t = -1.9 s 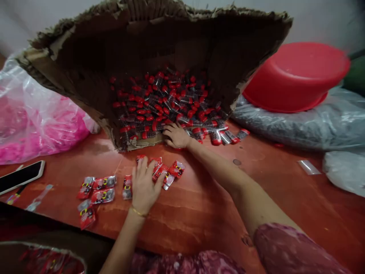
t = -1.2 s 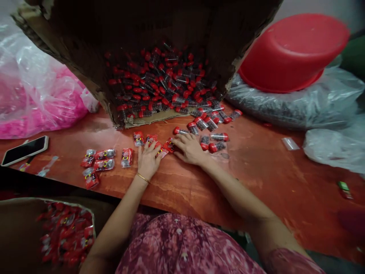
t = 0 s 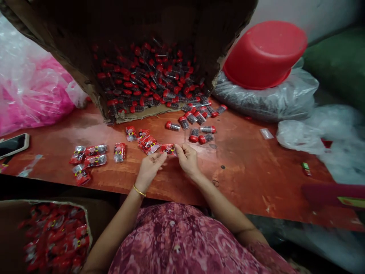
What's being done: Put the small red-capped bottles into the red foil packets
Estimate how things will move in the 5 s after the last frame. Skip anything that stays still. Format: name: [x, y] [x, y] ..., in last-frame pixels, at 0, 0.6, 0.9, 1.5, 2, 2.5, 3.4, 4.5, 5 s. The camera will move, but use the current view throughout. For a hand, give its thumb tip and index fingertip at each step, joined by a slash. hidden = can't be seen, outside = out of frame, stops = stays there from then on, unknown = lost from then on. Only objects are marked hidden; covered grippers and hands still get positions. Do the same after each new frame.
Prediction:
red foil packet: [168, 150] [164, 148] [165, 150] [170, 154] [169, 153] [167, 153] [161, 151] [111, 144] [109, 140]
small red-capped bottle: [194, 135] [194, 136] [189, 140] [185, 167] [182, 165] [176, 160] [166, 154] [111, 145] [108, 140]
left hand: [168, 152]/[168, 157] [163, 147]/[161, 150] [165, 146]/[162, 151] [168, 150]/[168, 155] [174, 153]/[171, 151] [176, 158]/[170, 155] [171, 152]/[174, 158] [108, 149]/[113, 145] [155, 147]/[153, 142]
right hand: [175, 145]/[176, 155] [198, 139]/[191, 130] [192, 140]/[192, 138] [188, 163]/[188, 170] [187, 162]/[185, 168] [184, 159]/[180, 164] [175, 157]/[175, 158] [197, 141]/[199, 139] [202, 148]/[204, 142]

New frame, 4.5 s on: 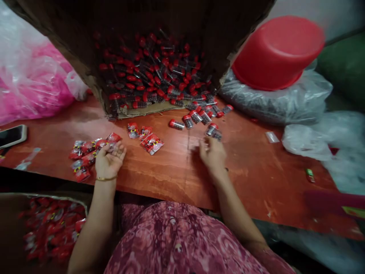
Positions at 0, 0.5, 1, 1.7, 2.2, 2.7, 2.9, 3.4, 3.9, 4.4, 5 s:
red foil packet: [155, 145] [155, 145] [156, 142] [171, 149] [176, 149] [181, 155] [181, 158] [180, 157] [174, 152] [166, 154] [113, 146]
small red-capped bottle: [216, 136] [208, 146] [210, 146] [210, 146] [208, 147] [201, 169] [197, 172] [190, 166] [183, 158] [169, 156] [113, 146]
small red-capped bottle: [211, 129] [211, 129] [211, 129] [211, 129] [211, 129] [211, 129] [211, 129] [211, 129] [211, 129] [211, 129] [199, 143]
left hand: [109, 146]/[114, 142] [157, 146]/[155, 140] [157, 143]/[157, 140] [179, 150]/[175, 152] [176, 142]/[173, 147] [182, 149]/[180, 154] [184, 152]/[181, 158] [187, 157]/[181, 154] [182, 154]/[180, 153] [172, 154]/[172, 157] [154, 142]/[150, 140]
right hand: [201, 142]/[203, 140] [205, 149]/[207, 143] [179, 148]/[177, 145] [181, 150]/[177, 156] [213, 145]/[205, 140] [204, 174]/[210, 180] [200, 176]/[204, 179] [192, 171]/[195, 176] [179, 163]/[177, 166] [172, 159]/[178, 166] [199, 151]/[194, 145]

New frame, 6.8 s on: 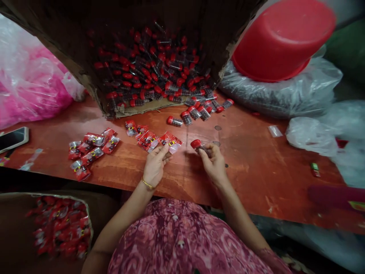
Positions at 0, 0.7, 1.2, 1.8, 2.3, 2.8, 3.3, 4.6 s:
red foil packet: [171, 142] [171, 149] [171, 146] [163, 144] [160, 146] [156, 145] [154, 143] [147, 149]
small red-capped bottle: [201, 147] [186, 161] [185, 155] [174, 153] [169, 152] [163, 152] [167, 147] [152, 151]
left hand: [170, 144]/[168, 148] [174, 150]/[172, 156] [181, 155]/[174, 148] [173, 147]/[173, 148] [170, 148]/[171, 151] [171, 148]/[175, 148] [165, 149]/[172, 155] [159, 149]/[163, 152]
right hand: [200, 150]/[202, 150] [189, 159]/[188, 157] [185, 156]/[184, 152] [177, 155]/[178, 154] [172, 153]/[174, 154] [169, 153]/[171, 155] [170, 149]/[172, 148] [155, 157]/[162, 156]

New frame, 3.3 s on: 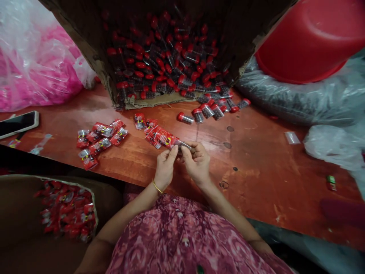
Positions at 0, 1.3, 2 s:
red foil packet: [166, 139] [158, 145] [97, 128]
small red-capped bottle: [179, 145] [163, 148] hidden
small red-capped bottle: [185, 119] [185, 119] [188, 133]
left hand: [176, 146]/[182, 153] [171, 146]/[173, 149] [165, 136]/[161, 133]
right hand: [181, 147]/[183, 145] [165, 154]/[171, 153] [189, 139]/[188, 129]

